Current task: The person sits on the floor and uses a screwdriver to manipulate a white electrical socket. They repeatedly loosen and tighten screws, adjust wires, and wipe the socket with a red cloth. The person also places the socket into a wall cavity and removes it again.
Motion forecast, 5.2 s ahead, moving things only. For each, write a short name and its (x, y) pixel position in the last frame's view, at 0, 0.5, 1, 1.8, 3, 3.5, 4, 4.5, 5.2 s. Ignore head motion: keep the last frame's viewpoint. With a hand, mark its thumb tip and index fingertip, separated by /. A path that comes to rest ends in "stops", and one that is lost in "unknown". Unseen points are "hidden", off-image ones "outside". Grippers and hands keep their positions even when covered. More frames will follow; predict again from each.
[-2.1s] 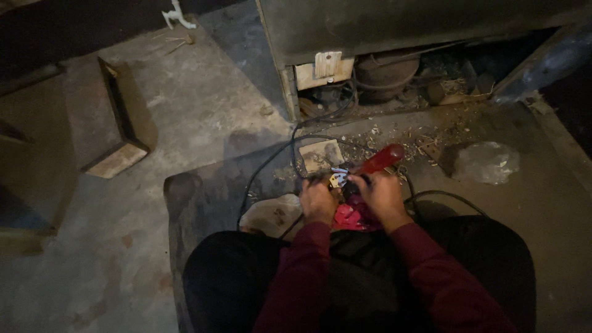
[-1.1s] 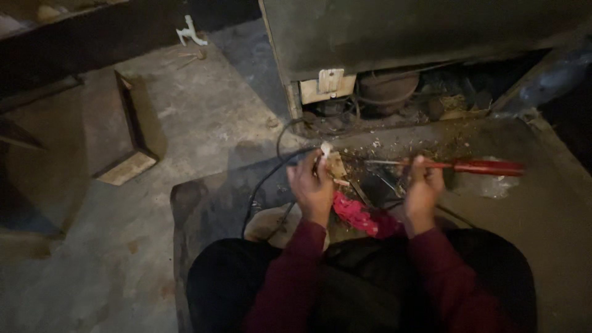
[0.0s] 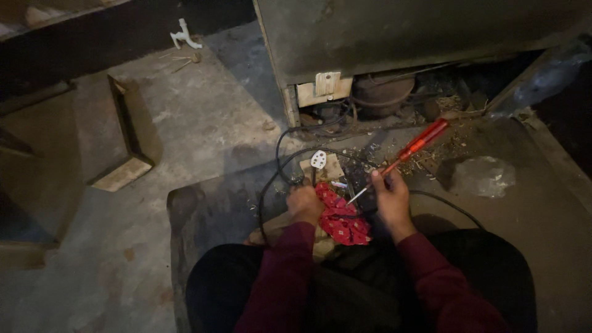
red-handled screwdriver: (401, 159) (402, 160) (408, 158) (412, 161) (410, 162) (401, 161) (406, 175) (352, 194) (325, 178)
white plug with black cord: (318, 159) (326, 163) (342, 170) (341, 170) (341, 161) (317, 165) stops
left hand: (316, 200)/(309, 189) (326, 193)/(317, 193) (332, 212)/(337, 188) (326, 176)/(334, 181) (327, 175)/(337, 178) (317, 172)/(315, 165) (343, 183)/(339, 177) (355, 182)/(365, 189) (324, 169)/(330, 164)
right hand: (374, 173)/(375, 173) (378, 173)/(377, 174) (379, 172)/(380, 173) (385, 170)/(384, 172) (384, 169)/(382, 172) (379, 174)/(382, 180) (370, 175)/(372, 175) (364, 181)/(378, 156) (367, 176)/(397, 153)

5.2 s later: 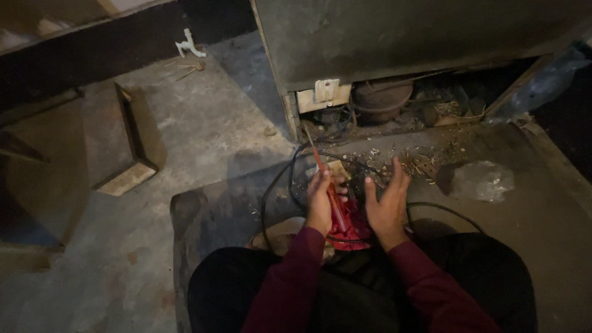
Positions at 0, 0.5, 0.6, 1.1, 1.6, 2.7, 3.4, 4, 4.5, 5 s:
red-handled screwdriver: (327, 180) (331, 179) (336, 179) (344, 172) (355, 160) (343, 156) (347, 167) (347, 164) (349, 154) (355, 152)
left hand: (325, 172)/(331, 167) (331, 171)/(335, 163) (334, 173)/(336, 163) (342, 175)/(338, 163) (345, 176)/(343, 167) (339, 182)/(337, 174) (337, 177)/(338, 164) (338, 128)/(321, 100) (334, 120)/(324, 115) (335, 111)/(329, 118)
right hand: (368, 179)/(397, 156) (346, 196)/(340, 205) (349, 195)/(339, 208) (350, 189)/(350, 186) (356, 174)/(362, 164) (340, 163)/(350, 173) (348, 180)/(356, 168) (346, 175)/(357, 169) (349, 166)/(360, 159) (354, 163)/(363, 158)

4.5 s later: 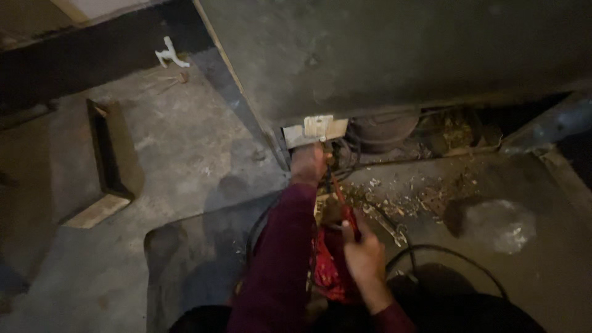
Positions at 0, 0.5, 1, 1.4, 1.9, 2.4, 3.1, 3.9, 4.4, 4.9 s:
left hand: (329, 156)/(318, 149) (330, 148)/(324, 154) (324, 150)/(318, 158) (320, 148)/(316, 149) (322, 157)/(322, 152) (319, 151)/(317, 148) stops
right hand: (344, 222)/(356, 210) (349, 222)/(361, 211) (349, 222)/(361, 208) (346, 222)/(358, 208) (344, 222)/(357, 207) (340, 223)/(352, 208) (341, 223)/(355, 208) (342, 214)/(353, 197) (344, 217)/(353, 200) (338, 218)/(352, 202)

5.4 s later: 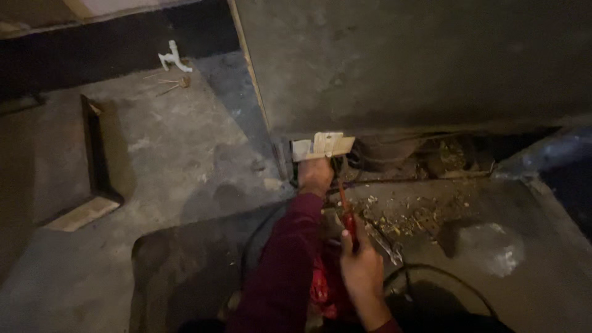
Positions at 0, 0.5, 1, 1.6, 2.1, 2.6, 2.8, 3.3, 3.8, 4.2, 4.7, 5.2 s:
red-handled screwdriver: (346, 209) (348, 236) (342, 248) (331, 269) (332, 257) (330, 259) (330, 258) (329, 256) (329, 252) (329, 250) (330, 246) (333, 251)
left hand: (323, 160)/(321, 155) (324, 199)/(312, 171) (327, 253)/(314, 216) (333, 208)/(318, 174) (332, 184)/(320, 159) (329, 165)/(321, 170) (331, 177)/(320, 173) (328, 165)/(323, 152) (331, 167)/(326, 159) (338, 165)/(323, 165) (344, 176)/(321, 161) (335, 187)/(314, 168)
right hand: (346, 233)/(357, 217) (349, 264)/(361, 241) (344, 278)/(361, 254) (331, 294)/(351, 281) (329, 285)/(345, 270) (327, 286)/(344, 269) (328, 288)/(341, 273) (327, 288)/(341, 272) (327, 289)/(344, 271) (326, 287)/(343, 270) (330, 283)/(343, 275) (333, 281)/(350, 263)

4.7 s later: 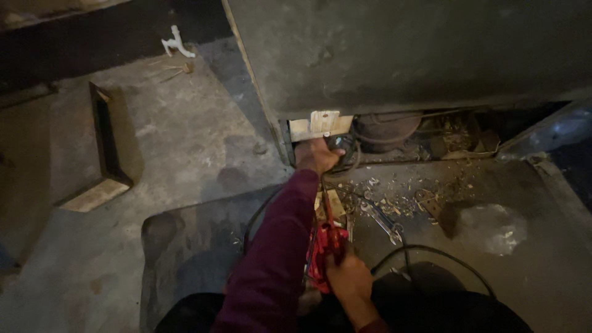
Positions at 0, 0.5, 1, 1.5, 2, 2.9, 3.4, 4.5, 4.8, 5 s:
red-handled screwdriver: (330, 222) (332, 226) (335, 236) (334, 235) (333, 235) stops
left hand: (344, 152)/(321, 139) (336, 164)/(314, 145) (323, 146)/(323, 143) (326, 150)/(318, 137) (338, 144)/(320, 150) (327, 140)/(328, 120) (321, 139)/(320, 138) (330, 180)/(324, 153) (327, 234)/(311, 216) (326, 257)/(314, 230)
right hand: (328, 256)/(342, 250) (332, 253)/(348, 237) (334, 248)/(343, 240) (340, 203)/(352, 184) (340, 195)/(345, 151) (348, 178)/(352, 146) (345, 180)/(350, 144) (354, 208)/(364, 179) (338, 247)/(348, 234) (327, 258)/(347, 249)

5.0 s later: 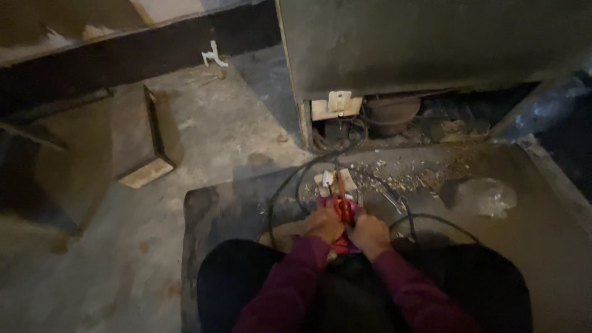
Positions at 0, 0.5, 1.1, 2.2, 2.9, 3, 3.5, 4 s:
red-handled screwdriver: (344, 201) (350, 202) (362, 195) (341, 168) (339, 166) (339, 166) (340, 166) (349, 161)
left hand: (341, 223)/(331, 202) (337, 224)/(327, 200) (342, 220)/(334, 199) (345, 214)/(340, 194) (349, 212)/(339, 197) (350, 211)/(337, 193) (349, 211)/(338, 192) (345, 210)/(334, 188)
right hand: (342, 225)/(359, 220) (349, 222)/(364, 232) (365, 202)/(380, 216) (348, 174)/(341, 180) (349, 171)/(343, 184) (348, 172)/(343, 186) (350, 170)/(340, 177) (358, 166)/(350, 173)

